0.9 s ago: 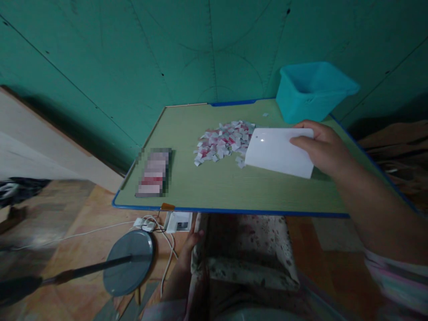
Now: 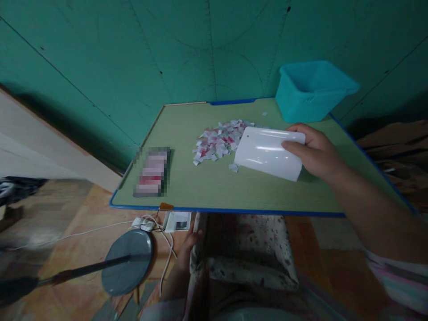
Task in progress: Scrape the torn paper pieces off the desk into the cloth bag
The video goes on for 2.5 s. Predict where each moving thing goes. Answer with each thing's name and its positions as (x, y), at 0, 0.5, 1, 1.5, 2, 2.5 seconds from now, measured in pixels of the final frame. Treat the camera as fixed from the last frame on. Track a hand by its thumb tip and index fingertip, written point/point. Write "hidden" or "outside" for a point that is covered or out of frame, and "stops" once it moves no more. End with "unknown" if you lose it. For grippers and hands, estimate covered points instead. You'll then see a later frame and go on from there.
white plastic scraper sheet: (270, 152) (270, 152) (269, 152) (264, 156) (257, 161) (247, 179)
right hand: (281, 144)/(282, 141) (282, 143)/(284, 140) (280, 142)/(281, 140) (274, 149)/(276, 146) (269, 155)/(269, 152) (260, 171)/(258, 169)

